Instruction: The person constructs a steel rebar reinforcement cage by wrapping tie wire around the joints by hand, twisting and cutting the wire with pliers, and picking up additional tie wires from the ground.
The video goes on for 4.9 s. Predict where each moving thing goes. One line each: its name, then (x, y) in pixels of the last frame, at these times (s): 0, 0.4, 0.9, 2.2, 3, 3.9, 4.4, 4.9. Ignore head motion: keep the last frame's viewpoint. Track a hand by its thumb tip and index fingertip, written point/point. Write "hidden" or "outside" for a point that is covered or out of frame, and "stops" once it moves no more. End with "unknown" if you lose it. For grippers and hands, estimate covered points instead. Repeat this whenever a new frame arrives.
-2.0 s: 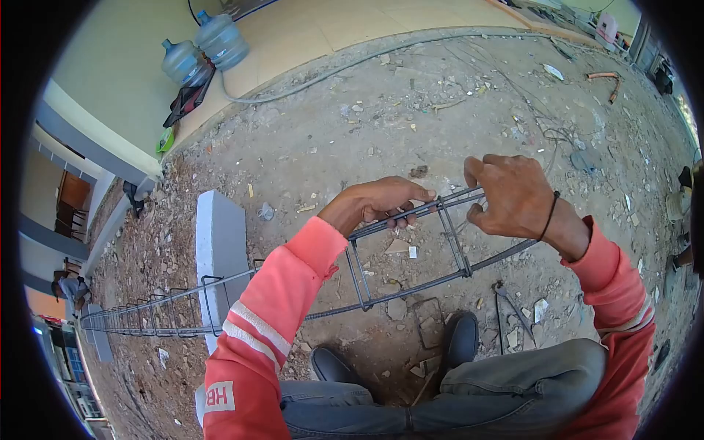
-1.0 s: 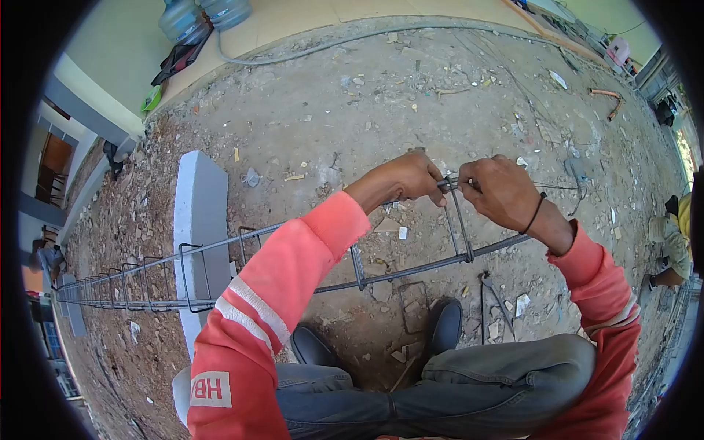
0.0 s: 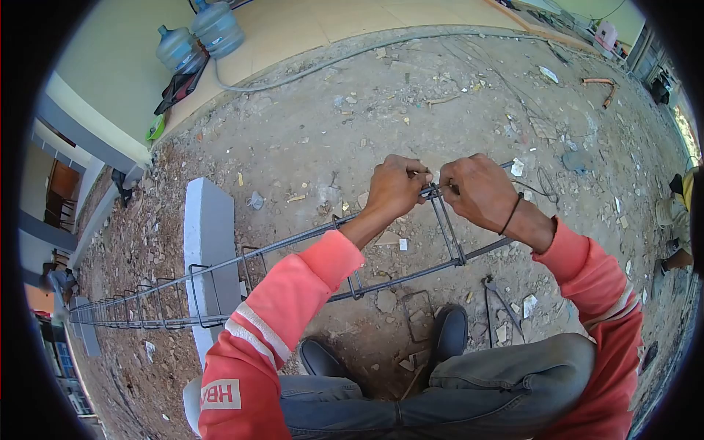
steel tie wire: (532, 188) (524, 159) (495, 123) (485, 180) (497, 176) (468, 193) (442, 168) (419, 147)
left hand: (429, 178)/(426, 183) (427, 178)/(427, 177) (427, 178)/(427, 178) (433, 179)/(433, 185) (433, 180)/(430, 185) (434, 180)/(433, 183) (433, 180)/(434, 171) (441, 188)/(423, 167)
right hand: (446, 189)/(452, 190) (443, 188)/(446, 182) (440, 169)/(448, 156) (501, 216)/(497, 191) (514, 176)/(507, 167) (460, 209)/(449, 201) (446, 159)/(451, 163) (416, 160)/(421, 150)

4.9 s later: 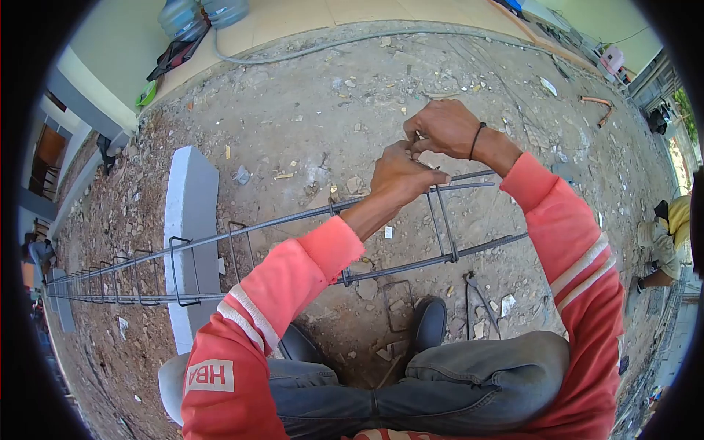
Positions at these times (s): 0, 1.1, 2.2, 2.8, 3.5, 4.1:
steel tie wire: (420, 136) (453, 156) (408, 139) (417, 141) (441, 134) (441, 114)
long-handled steel pliers: (476, 297) (476, 297) (473, 297) (492, 302) (494, 150) (456, 147)
left hand: (440, 179)/(422, 157) (444, 177)/(429, 152) (413, 178)/(394, 156) (439, 196)/(425, 192) (429, 193)/(442, 196) (431, 195)/(444, 192)
right hand: (418, 149)/(423, 140) (465, 147)/(472, 141) (472, 316)/(488, 300) (490, 315)/(498, 306) (528, 142)/(510, 135) (480, 129)/(464, 130)

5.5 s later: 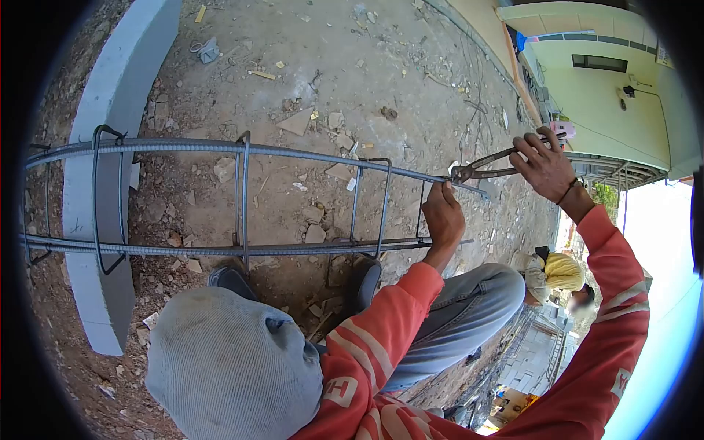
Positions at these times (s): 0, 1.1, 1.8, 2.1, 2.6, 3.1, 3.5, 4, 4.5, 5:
steel tie wire: (480, 123) (494, 202) (491, 157) (504, 164) (498, 162) (491, 152) (494, 160) (502, 173) stops
long-handled steel pliers: (500, 164) (495, 178) (492, 168) (497, 181) (498, 182) (495, 171) (489, 162) (491, 165) (488, 159) (486, 154)
right hand: (522, 167)/(513, 157) (522, 185)/(514, 168) (517, 163)/(511, 150) (524, 188)/(520, 173) (522, 210)/(526, 193) (534, 167)/(519, 153) (518, 153)/(512, 143) (518, 156)/(512, 146) (514, 148)/(508, 140) (514, 143)/(506, 136)

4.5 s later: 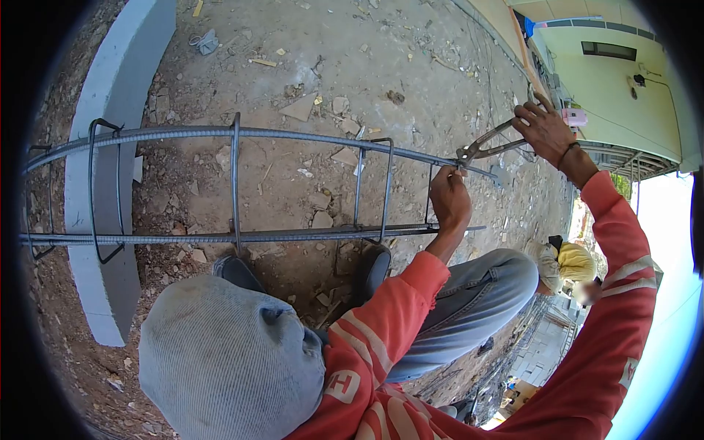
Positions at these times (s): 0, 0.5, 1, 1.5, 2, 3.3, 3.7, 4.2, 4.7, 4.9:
steel tie wire: (514, 151) (517, 151) (523, 170) (519, 181) (518, 182) (508, 204) (508, 201) (508, 200) (514, 195) (517, 194)
long-handled steel pliers: (498, 141) (497, 135) (505, 152) (508, 159) (507, 152) (509, 167) (511, 170) (511, 164) (521, 162) (526, 162)
left hand: (453, 175)/(462, 177) (454, 171)/(462, 174) (458, 176)/(465, 179) (458, 173)/(465, 177) (458, 173)/(461, 181) (455, 173)/(463, 177) (460, 171)/(463, 176) (493, 184)/(504, 144) (521, 162)/(514, 155) (519, 167)/(513, 157)
right hand: (526, 129)/(518, 120) (525, 123)/(516, 117) (535, 153)/(532, 152) (543, 164)/(542, 165) (537, 148)/(534, 147) (539, 188)/(538, 171) (539, 196)/(549, 190) (545, 191)/(554, 181) (550, 181)/(546, 146) (560, 160)/(556, 143)

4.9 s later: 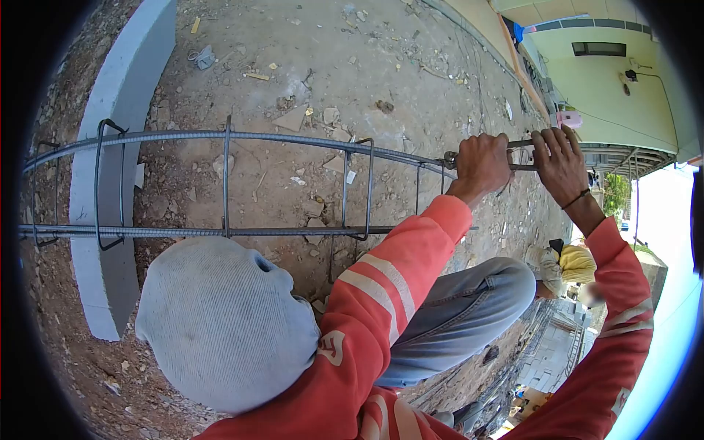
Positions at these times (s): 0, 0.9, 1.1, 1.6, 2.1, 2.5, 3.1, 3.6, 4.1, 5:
steel tie wire: (504, 188) hidden hidden hidden hidden hidden (515, 150) (513, 149) (508, 131) hidden
long-handled steel pliers: (510, 156) (504, 152) (502, 141) (504, 144) (499, 145) (506, 156) (504, 173) (505, 171) (500, 155) (498, 168)
left hand: (505, 162)/(498, 152) (501, 185)/(487, 163) (503, 182)/(490, 165) (504, 155)/(502, 141) (505, 151)/(482, 142) (506, 167)/(503, 153) (478, 178)/(489, 159) (491, 173)/(498, 155) (485, 160)/(488, 143) (485, 172)/(491, 157)
right hand: (544, 150)/(538, 133) (531, 177)/(545, 166) (528, 140)/(518, 121) (534, 140)/(523, 124) (529, 140)/(519, 118) (525, 181)/(531, 171) (526, 212)/(530, 194) (529, 179)/(526, 168) (524, 158)/(519, 145) (523, 182)/(520, 161)

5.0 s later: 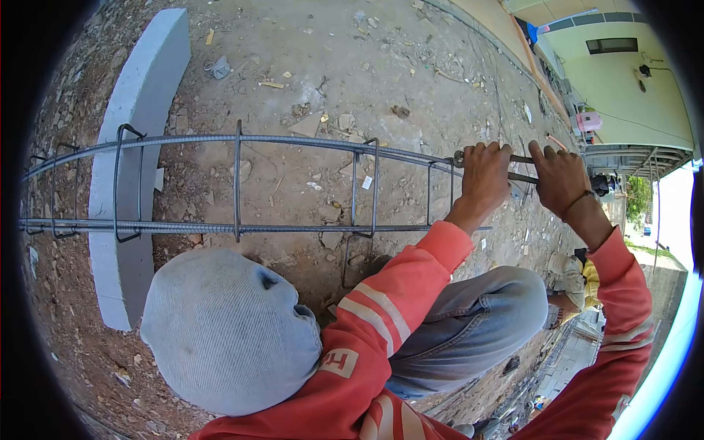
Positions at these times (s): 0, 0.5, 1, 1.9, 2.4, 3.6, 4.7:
steel tie wire: hidden hidden (525, 143) (542, 183) (502, 146) hidden hidden
long-handled steel pliers: (513, 168) (515, 175) (514, 169) (527, 160) (530, 126) hidden hidden
left hand: (500, 173)/(505, 157) (502, 179)/(507, 162) (502, 182)/(505, 164) (523, 158)/(519, 141) (489, 127)/(485, 134) unknown
right hand: (539, 182)/(535, 159) (535, 210)/(549, 204) (539, 177)/(543, 163) (525, 189)/(510, 206) (533, 151)/(516, 139) unknown

